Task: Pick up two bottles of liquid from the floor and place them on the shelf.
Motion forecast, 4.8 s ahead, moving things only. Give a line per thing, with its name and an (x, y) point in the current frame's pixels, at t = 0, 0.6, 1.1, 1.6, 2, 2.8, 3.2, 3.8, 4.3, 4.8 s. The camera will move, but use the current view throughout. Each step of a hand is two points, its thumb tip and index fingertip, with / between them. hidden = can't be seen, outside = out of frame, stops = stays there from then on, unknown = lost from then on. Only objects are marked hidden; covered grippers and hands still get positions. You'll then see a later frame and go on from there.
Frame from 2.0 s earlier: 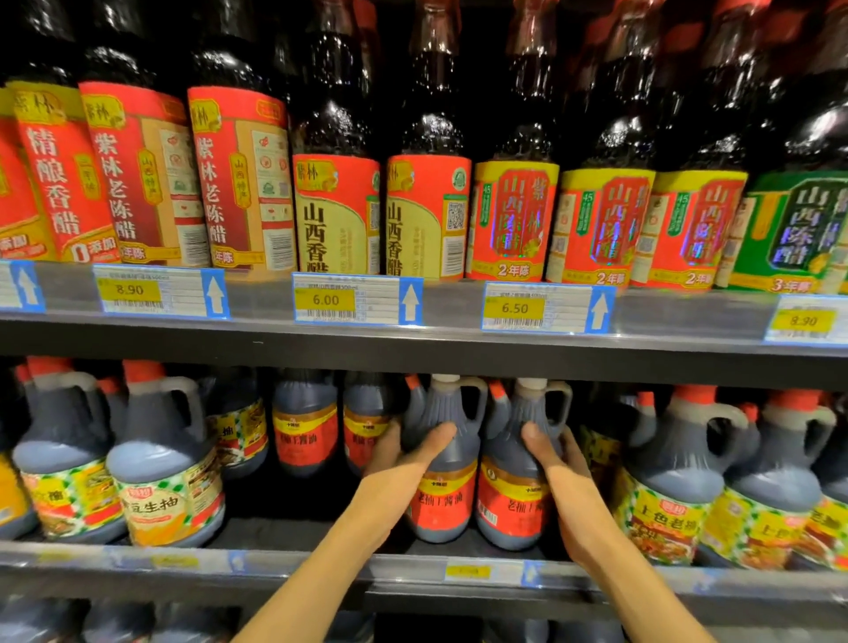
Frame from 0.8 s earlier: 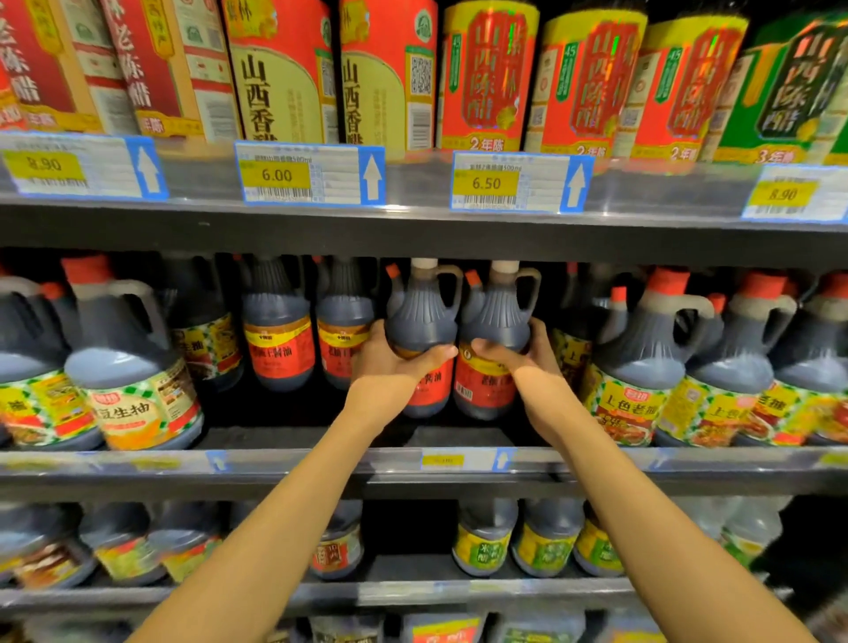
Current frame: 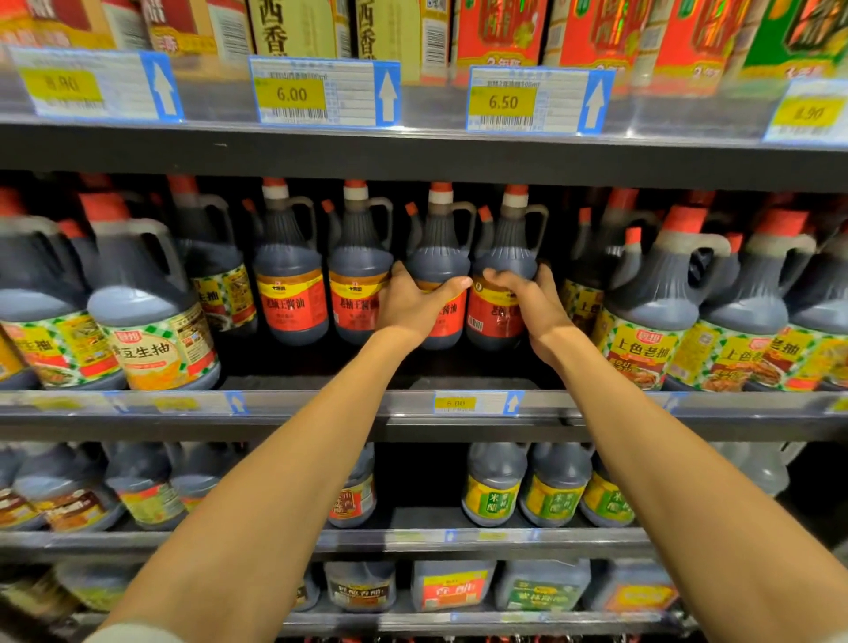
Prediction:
left hand: (467, 278)/(418, 265) (469, 300)/(414, 286) (465, 296)/(413, 285) (466, 295)/(415, 285) (467, 296)/(414, 286) (443, 312)/(414, 294) (381, 344)/(344, 340) (176, 628)/(209, 485) outside outside
right hand: (485, 274)/(511, 261) (469, 312)/(505, 282) (479, 309)/(493, 287) (478, 309)/(494, 284) (477, 311)/(493, 282) (491, 304)/(526, 279) (471, 323)/(518, 313) (247, 636)/(358, 495) outside outside

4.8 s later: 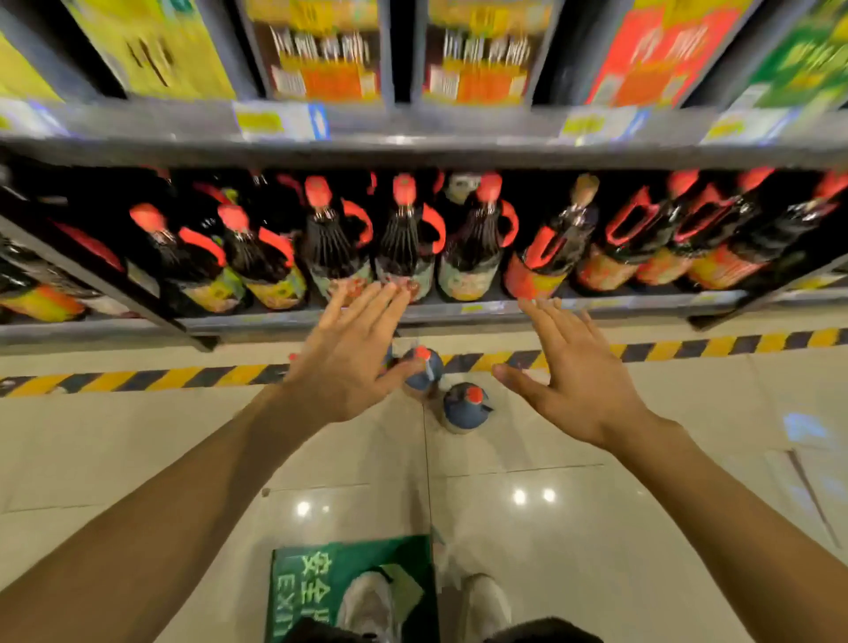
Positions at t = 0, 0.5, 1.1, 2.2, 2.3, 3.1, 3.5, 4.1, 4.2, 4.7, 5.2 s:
red-label soy sauce bottle: (421, 371) (421, 371) (416, 394) (404, 419) (404, 418) (412, 383) (416, 381) (415, 302) (419, 178) hidden hidden
red-label soy sauce bottle: (465, 407) (465, 407) (458, 417) (454, 427) (454, 425) (459, 386) (465, 385) (544, 305) (636, 182) hidden hidden
left hand: (425, 361)/(399, 300) (426, 380)/(426, 333) (425, 389)/(411, 379) (415, 436)/(401, 402) (414, 432)/(403, 401) (421, 371)/(417, 359) (425, 367)/(423, 357) (441, 222)/(434, 226) outside/(463, 49) unknown
right hand: (497, 366)/(522, 296) (459, 410)/(476, 368) (461, 409)/(465, 402) (451, 440)/(459, 407) (448, 433)/(457, 404) (458, 370)/(456, 361) (465, 370)/(464, 361) (573, 233)/(550, 224) outside/(647, 59) unknown

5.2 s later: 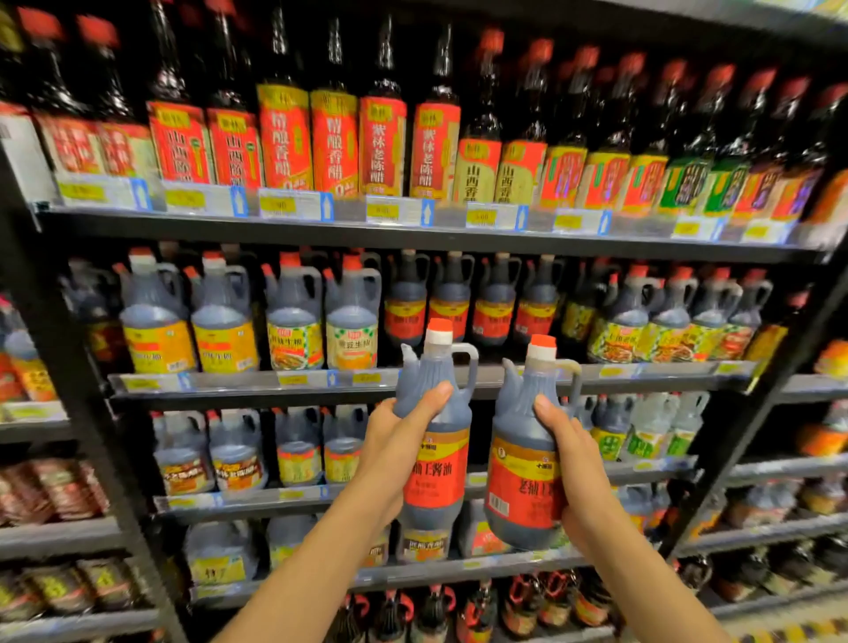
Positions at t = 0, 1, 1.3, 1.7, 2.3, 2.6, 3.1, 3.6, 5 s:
red-label soy sauce bottle: (433, 435) (519, 332) (524, 319) (518, 315) stops
red-label soy sauce bottle: (529, 451) (583, 335) (572, 328) (561, 320) (554, 325) (558, 326) (562, 323) stops
left hand: (452, 393)/(447, 404) (534, 294)/(520, 312) (540, 278)/(522, 298) (535, 281)/(501, 289) (531, 299)/(497, 300) (532, 308)/(492, 305) (540, 335)/(496, 312) (543, 333)/(491, 307) (542, 334)/(503, 309)
right hand: (534, 404)/(521, 400) (580, 297)/(565, 317) (568, 287)/(552, 305) (567, 285)/(550, 290) (560, 299)/(550, 300) (565, 306)/(553, 303) (550, 334)/(564, 315) (560, 333)/(569, 306) (555, 334)/(564, 304)

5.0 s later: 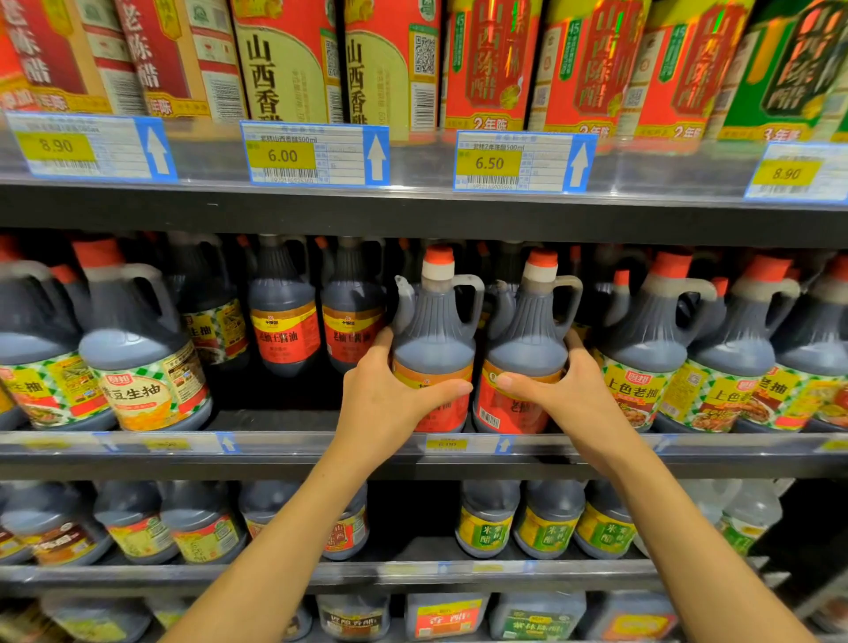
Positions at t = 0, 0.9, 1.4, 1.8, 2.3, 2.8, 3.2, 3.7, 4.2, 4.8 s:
left hand: (468, 383)/(419, 328) (402, 424)/(363, 348) (143, 596)/(191, 486) outside/(57, 598) outside outside outside outside outside outside
right hand: (495, 382)/(521, 324) (491, 407)/(540, 353) (284, 577)/(383, 483) outside/(240, 573) outside outside outside outside outside outside

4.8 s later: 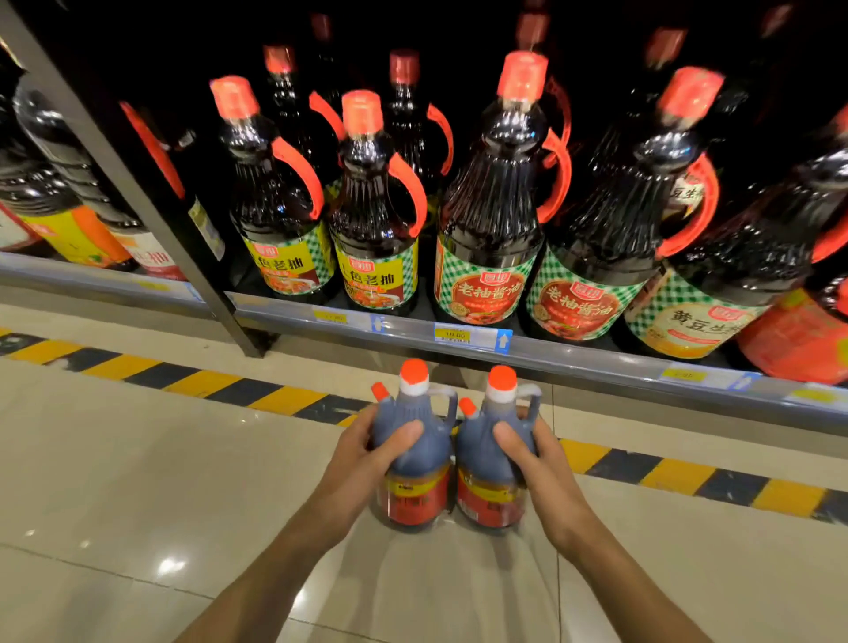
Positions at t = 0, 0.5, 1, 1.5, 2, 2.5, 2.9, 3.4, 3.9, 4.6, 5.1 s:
red-label soy sauce bottle with red spout: (413, 452) (409, 424) (410, 435) (380, 447) hidden hidden hidden hidden hidden hidden hidden
red-label soy sauce bottle with red spout: (493, 455) (486, 428) (480, 435) (501, 448) hidden hidden hidden hidden hidden hidden hidden
left hand: (421, 428)/(415, 406) (414, 388)/(408, 374) (419, 396)/(414, 384) (384, 387)/(387, 375) unknown
right hand: (493, 432)/(492, 405) (479, 393)/(480, 385) (482, 392)/(480, 382) (499, 387)/(497, 377) unknown

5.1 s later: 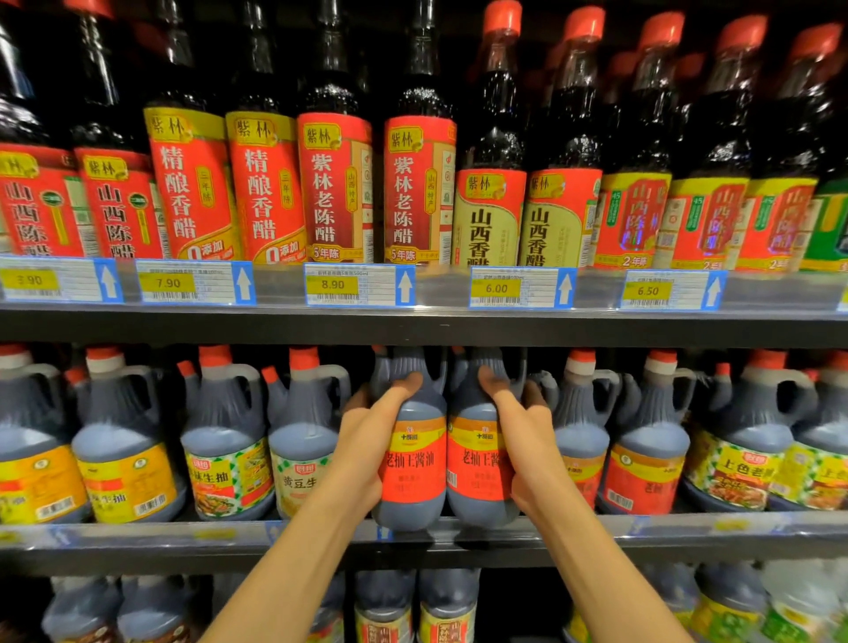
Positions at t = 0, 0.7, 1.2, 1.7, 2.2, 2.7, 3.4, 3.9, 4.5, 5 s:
left hand: (423, 382)/(409, 386) (423, 412)/(381, 397) (428, 438)/(376, 406) (438, 476)/(361, 430) (425, 479)/(359, 428) (438, 469)/(370, 430) (428, 475)/(375, 441) (425, 477)/(374, 437) stops
right hand: (479, 368)/(499, 369) (465, 397)/(495, 386) (452, 427)/(502, 404) (437, 467)/(488, 435) (456, 474)/(497, 416) (439, 472)/(495, 441) (455, 478)/(494, 449) stops

